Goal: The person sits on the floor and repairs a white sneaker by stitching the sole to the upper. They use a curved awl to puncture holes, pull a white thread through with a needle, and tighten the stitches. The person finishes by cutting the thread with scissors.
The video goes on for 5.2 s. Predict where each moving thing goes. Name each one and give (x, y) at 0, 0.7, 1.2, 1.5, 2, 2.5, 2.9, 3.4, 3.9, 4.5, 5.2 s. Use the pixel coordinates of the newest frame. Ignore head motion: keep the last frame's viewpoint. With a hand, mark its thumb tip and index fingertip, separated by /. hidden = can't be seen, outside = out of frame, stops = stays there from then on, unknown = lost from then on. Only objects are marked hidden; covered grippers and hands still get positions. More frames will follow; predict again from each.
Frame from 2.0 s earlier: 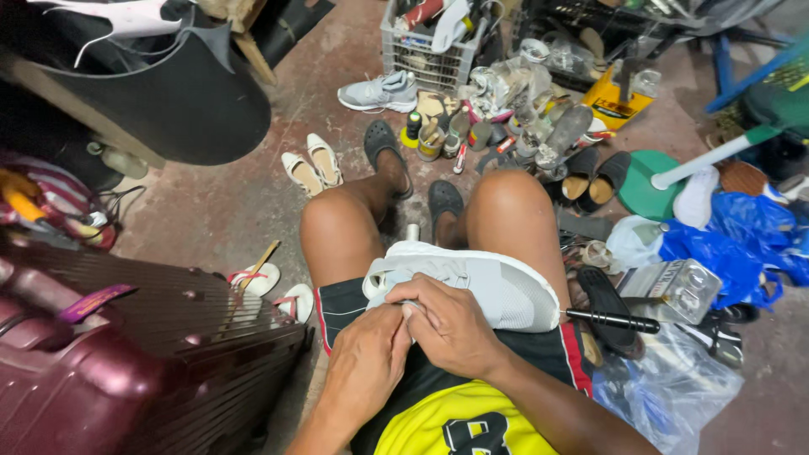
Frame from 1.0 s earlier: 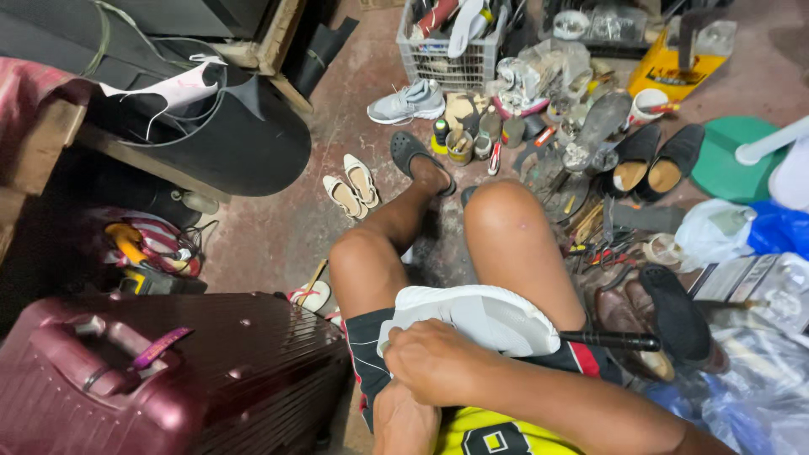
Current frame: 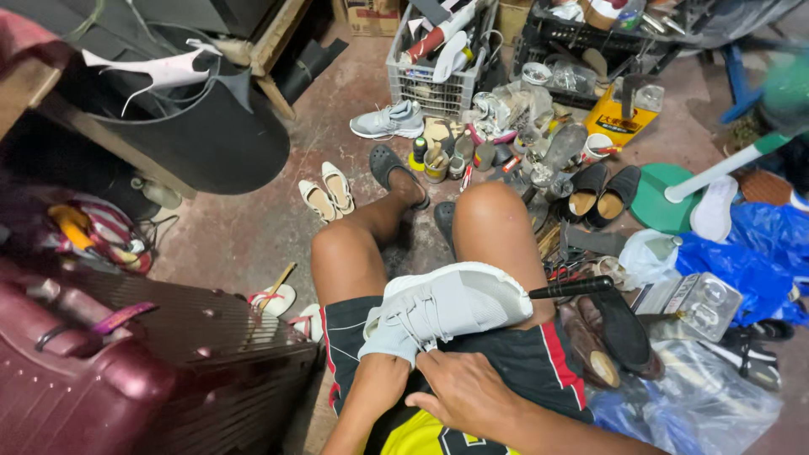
white-grey knit sneaker: (445, 305) (442, 302) (461, 296) (443, 303) (449, 296) (426, 296) (422, 280) (422, 276) (427, 280) stops
black-handled stitching awl: (570, 288) (535, 242) (598, 299) (584, 320) (572, 271) (591, 295) (547, 275) (546, 291) (555, 310) stops
left hand: (406, 346)/(413, 330) (413, 341)/(417, 314) (413, 336)/(408, 313) (400, 348)/(392, 327) (405, 347)/(401, 334) (410, 332)/(418, 317) (403, 297)/(412, 286) (403, 287)/(412, 276) (423, 286)/(433, 274) stops
right hand: (413, 400)/(428, 370) (409, 389)/(437, 387) (360, 355)/(371, 332) (338, 358)/(343, 348) (349, 370)/(356, 365) (438, 326)/(432, 278) (538, 290)/(542, 272) (537, 304)/(547, 294) (543, 320)/(547, 299) (539, 313)/(542, 294) (537, 317)/(543, 296)

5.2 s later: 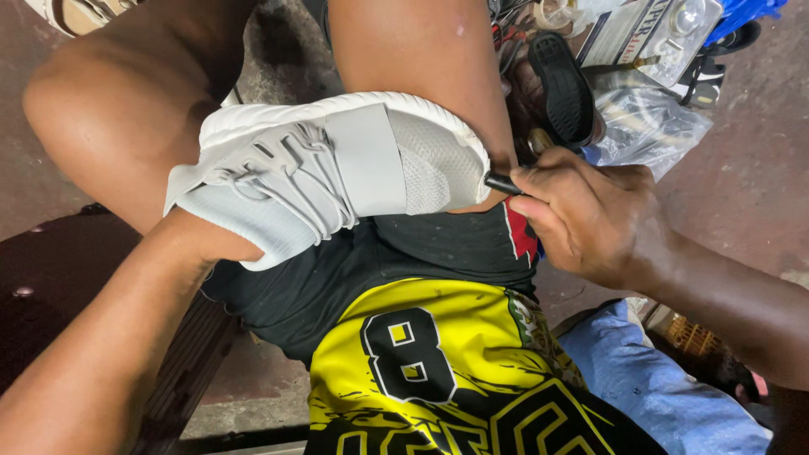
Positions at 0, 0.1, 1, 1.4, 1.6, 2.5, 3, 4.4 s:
white-grey knit sneaker: (329, 169) (329, 168) (318, 195) (310, 203) (309, 205) (308, 159) (303, 162) (300, 167)
black-handled stitching awl: (537, 196) (546, 186) (576, 128) (592, 97) (594, 95) (611, 34) (576, 83) (564, 77)
left hand: (326, 188)/(328, 146) (310, 205)/(310, 164) (314, 259)/(309, 228) (298, 264)/(296, 250) (290, 269)/(283, 250) (478, 147)/(454, 75) (477, 153)/(451, 87) (468, 160)/(446, 98)
right hand: (514, 203)/(524, 171) (524, 195)/(532, 155) (493, 154)/(479, 113) (474, 150)/(532, 119) (476, 147)/(535, 123) (535, 133)/(523, 96) (568, 134)/(500, 101) (531, 123)/(487, 97)

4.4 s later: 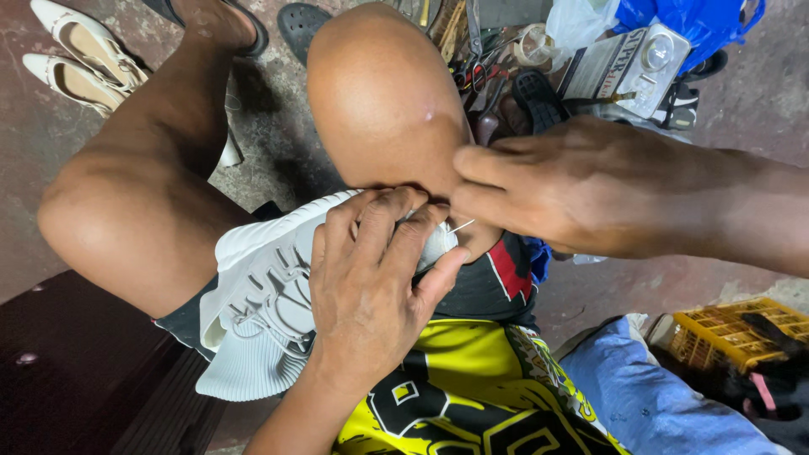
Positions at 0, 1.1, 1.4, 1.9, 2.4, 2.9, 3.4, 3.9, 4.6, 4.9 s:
white-grey knit sneaker: (307, 278) (310, 275) (311, 276) (313, 271) (313, 272) (314, 271) (315, 270) (319, 268) (333, 262) (346, 244)
black-handled stitching awl: (544, 183) (580, 176) (568, 173) (560, 204) (574, 181) (589, 159) (563, 200) (566, 207) (535, 207) (522, 208)
white thread: hidden hidden hidden hidden hidden hidden (464, 224) (455, 214) (305, 322) (259, 354)
left hand: (460, 257)/(437, 207) (463, 254)/(440, 205) (463, 253)/(440, 204) (462, 254)/(441, 203) (465, 253)/(437, 205) (464, 253)/(444, 202) (462, 252)/(443, 203) (465, 247)/(447, 201) (195, 401)/(158, 344) (231, 383)/(233, 419)
right hand: (516, 221)/(475, 200) (499, 238)/(478, 215) (503, 241)/(477, 221) (541, 231)/(508, 229) (500, 254)/(460, 216) (497, 236)/(510, 209) (510, 230)/(489, 218) (499, 239)/(496, 231) (438, 270)/(420, 194) (453, 242)/(441, 179)

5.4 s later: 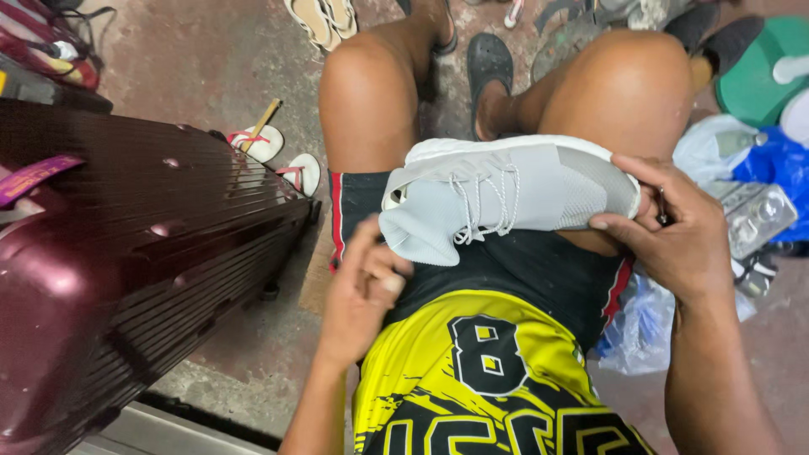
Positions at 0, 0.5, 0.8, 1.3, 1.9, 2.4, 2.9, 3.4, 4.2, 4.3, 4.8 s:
white-grey knit sneaker: (506, 191) (513, 194) (512, 195) (485, 200) (499, 216) (467, 226) (453, 222) (452, 220) (460, 212) (461, 212) (469, 204)
black-handled stitching awl: (662, 217) (670, 220) (669, 222) (647, 221) (654, 220) (658, 219) (641, 305) (597, 310) (644, 288) (642, 289) (650, 283)
white thread: (364, 256) (365, 256) (393, 258) (337, 275) hidden hidden hidden hidden hidden hidden hidden
left hand: (379, 274)/(370, 248) (315, 271)/(301, 241) (387, 262)/(388, 260) (293, 266)/(266, 245) (623, 258)/(632, 179) (566, 294)/(564, 220) (550, 293)/(545, 222) (552, 285)/(553, 214) (578, 265)/(581, 198) (581, 264)/(587, 197) (593, 256)/(599, 192)
right hand: (593, 224)/(620, 167) (600, 224)/(626, 166) (598, 224)/(625, 167) (574, 233)/(600, 171) (645, 230)/(643, 222) (668, 200)/(663, 190) (650, 277)/(639, 250) (610, 322)/(574, 273) (661, 308)/(610, 247) (650, 305)/(606, 251) (665, 296)/(608, 245)

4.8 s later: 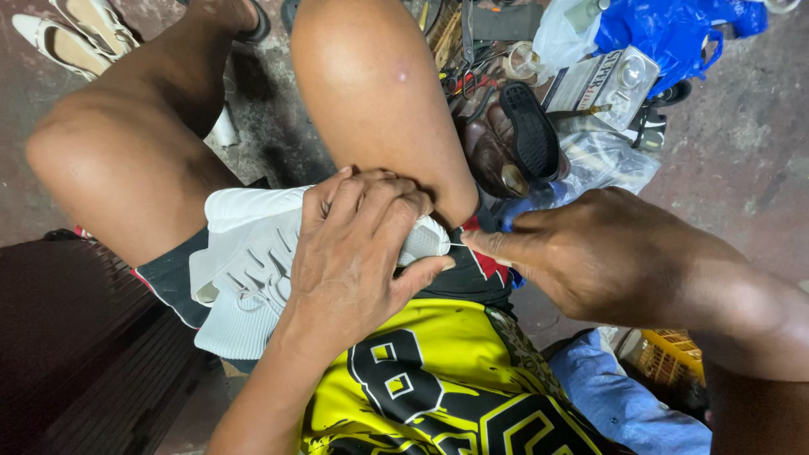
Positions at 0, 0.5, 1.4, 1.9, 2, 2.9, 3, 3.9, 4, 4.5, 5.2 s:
white-grey knit sneaker: (303, 258) (304, 257) (299, 272) (296, 273) (298, 259) (307, 254) (317, 249) (314, 244) (316, 242) (318, 264) (356, 229)
black-handled stitching awl: (518, 257) (519, 251) (484, 267) (482, 272) (479, 268) (486, 251) (497, 245) (524, 211) (527, 209) (543, 233) (532, 209)
white thread: hidden hidden hidden (238, 337) (209, 360) (173, 382) (181, 374) hidden hidden hidden hidden
left hand: (446, 268)/(423, 200) (446, 265)/(425, 196) (116, 365)/(70, 344) (186, 381)/(180, 377) (150, 394)/(154, 388) (262, 335)/(253, 322) (275, 322)/(263, 311) (243, 342)/(231, 331) (249, 347)/(241, 336) (234, 341)/(245, 336) (317, 291)/(308, 279)
right hand: (536, 264)/(469, 230) (544, 274)/(473, 228) (464, 344)/(463, 253) (267, 323)/(251, 310) (273, 302)/(262, 289) (278, 284)/(262, 279) (281, 283)/(265, 277) (244, 309)/(234, 294) (246, 312)/(238, 297) (239, 316)/(228, 297) (245, 341)/(244, 327)

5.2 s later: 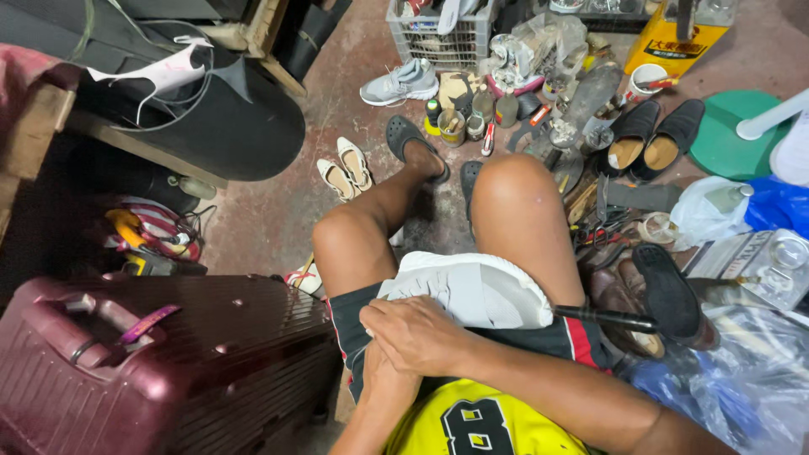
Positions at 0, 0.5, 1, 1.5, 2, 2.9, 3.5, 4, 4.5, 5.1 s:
white-grey knit sneaker: (463, 292) (459, 302) (465, 300) (460, 310) (472, 310) (472, 312) (464, 325) (464, 293) (451, 288) (452, 295)
black-handled stitching awl: (604, 317) (594, 284) (606, 261) (599, 263) (613, 297) (599, 250) (584, 267) (623, 265) (590, 284) (569, 292)
white thread: hidden hidden hidden hidden (363, 377) (374, 365) (368, 377) hidden hidden (363, 381)
left hand: (421, 344)/(417, 335) (412, 339)/(421, 324) (414, 335)/(423, 335) (404, 329)/(416, 321) (415, 340)/(415, 332) (448, 356)/(451, 342) (454, 366)/(454, 337) (433, 329)/(441, 311) (419, 330)/(427, 312) (425, 329)/(435, 312)
right hand: (375, 338)/(378, 329) (415, 390)/(435, 366) (422, 365)/(437, 364) (412, 403)/(433, 403) (387, 333)/(387, 318) (431, 421)/(445, 393) (432, 427)/(458, 413) (407, 381)/(427, 379) (596, 310)/(588, 269) (587, 311)/(553, 284)

